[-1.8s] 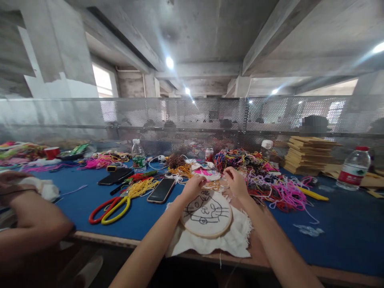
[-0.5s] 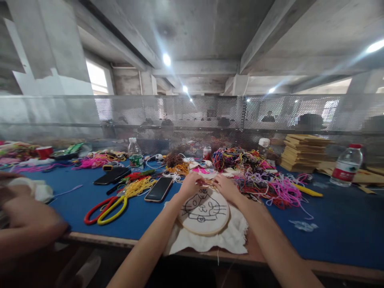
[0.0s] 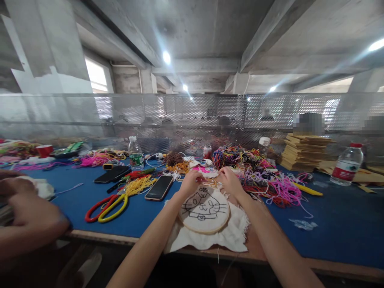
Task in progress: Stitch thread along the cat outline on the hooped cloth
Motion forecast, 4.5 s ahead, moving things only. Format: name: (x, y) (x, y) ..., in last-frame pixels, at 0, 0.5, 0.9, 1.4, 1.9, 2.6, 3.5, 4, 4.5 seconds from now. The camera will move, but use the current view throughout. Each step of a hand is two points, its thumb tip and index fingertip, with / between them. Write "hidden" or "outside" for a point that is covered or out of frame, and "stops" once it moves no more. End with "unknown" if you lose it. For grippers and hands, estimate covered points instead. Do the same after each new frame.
pink punch needle: (200, 177) (201, 176) (202, 177) (202, 171) (202, 172) (200, 170) (191, 172) stops
left hand: (201, 180)/(204, 182) (201, 180)/(204, 181) (202, 182)/(206, 182) (206, 179)/(207, 181) (203, 178)/(206, 179) (205, 175)/(207, 175) (195, 163)/(194, 169) stops
right hand: (220, 173)/(219, 176) (215, 177)/(216, 184) (216, 177)/(216, 182) (214, 173)/(213, 171) (222, 171)/(222, 176) (213, 175)/(212, 180) (209, 181)/(211, 187) (213, 180)/(215, 186) (213, 177)/(213, 183)

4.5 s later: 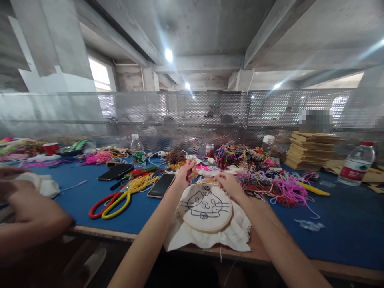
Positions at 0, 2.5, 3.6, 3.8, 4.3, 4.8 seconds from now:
pink punch needle: (192, 170) (189, 175) (200, 173) (196, 169) (196, 172) (197, 174)
left hand: (195, 162)/(194, 167) (193, 161)/(194, 162) (208, 172)/(208, 173) (200, 165)/(198, 167) unknown
right hand: (216, 175)/(216, 181) (217, 181)/(217, 183) (207, 182)/(207, 182) (214, 175)/(213, 178) (219, 174)/(219, 178) (212, 174)/(207, 174)

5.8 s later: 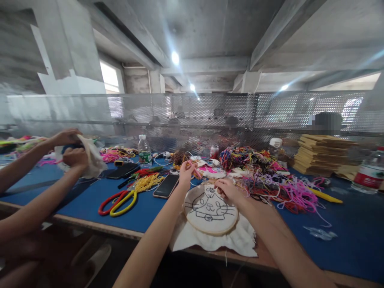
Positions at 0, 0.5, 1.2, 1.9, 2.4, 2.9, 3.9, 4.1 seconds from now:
pink punch needle: (194, 170) (192, 172) (193, 172) (193, 172) (193, 172) (211, 176) (213, 170) (215, 170)
peach yarn strand: (211, 182) (215, 182) (218, 182) (223, 184) (223, 183) (221, 182) (224, 183) hidden
left hand: (196, 164)/(192, 161) (192, 165)/(187, 164) (192, 166)/(186, 165) (191, 166)/(186, 165) (195, 166)/(194, 164) (205, 174)/(204, 175) (206, 167)/(204, 167) (211, 170)/(207, 169)
right hand: (214, 181)/(215, 188) (222, 183)/(223, 188) (229, 183)/(230, 185) (233, 186)/(236, 188) (234, 183)/(236, 184) (221, 174)/(218, 173) (225, 168)/(220, 183) (217, 172)/(209, 182)

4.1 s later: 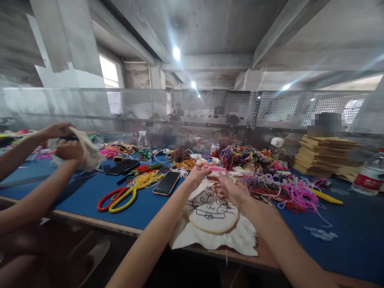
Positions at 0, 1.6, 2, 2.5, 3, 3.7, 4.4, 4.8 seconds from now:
embroidery hoop with cat-outline cloth: (212, 210) (217, 200) (214, 185) (213, 184) (216, 184) stops
pink punch needle: (216, 169) (239, 167) (234, 169) (227, 173) (227, 175) (220, 176) (224, 173) (223, 174)
left hand: (211, 169)/(208, 168) (199, 169)/(197, 166) (203, 161)/(206, 158) (204, 161)/(207, 157) (204, 162)/(208, 159) (204, 163)/(208, 159) (203, 172)/(206, 154) (207, 171)/(207, 154)
right hand: (218, 171)/(209, 180) (236, 164)/(233, 168) (227, 168)/(224, 167) (218, 176)/(216, 176) (216, 176)/(214, 177) (210, 179)/(208, 179) (216, 173)/(213, 176) (215, 177)/(212, 177)

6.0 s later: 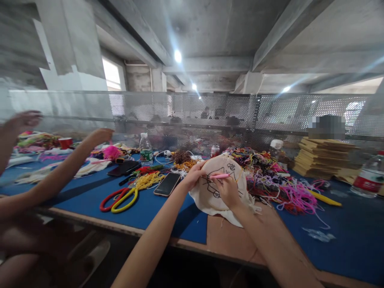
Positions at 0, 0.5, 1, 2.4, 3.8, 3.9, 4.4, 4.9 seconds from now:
left hand: (204, 171)/(208, 157) (202, 168)/(207, 157) (203, 163)/(207, 161) (208, 176)/(215, 160) (203, 166)/(210, 167) (207, 169)/(211, 166) (206, 168)/(210, 166) (185, 162)/(193, 155)

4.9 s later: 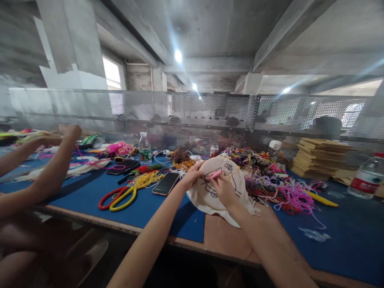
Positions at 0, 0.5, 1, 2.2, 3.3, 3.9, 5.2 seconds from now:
pink punch needle: (215, 175) (224, 172) (218, 175) (223, 172) stops
left hand: (184, 161)/(192, 155) (189, 162)/(199, 160) (203, 168)/(209, 163) (204, 176)/(211, 161) stops
right hand: (210, 178)/(209, 180) (217, 174)/(214, 176) (213, 177)/(211, 178) (216, 176)/(214, 176) stops

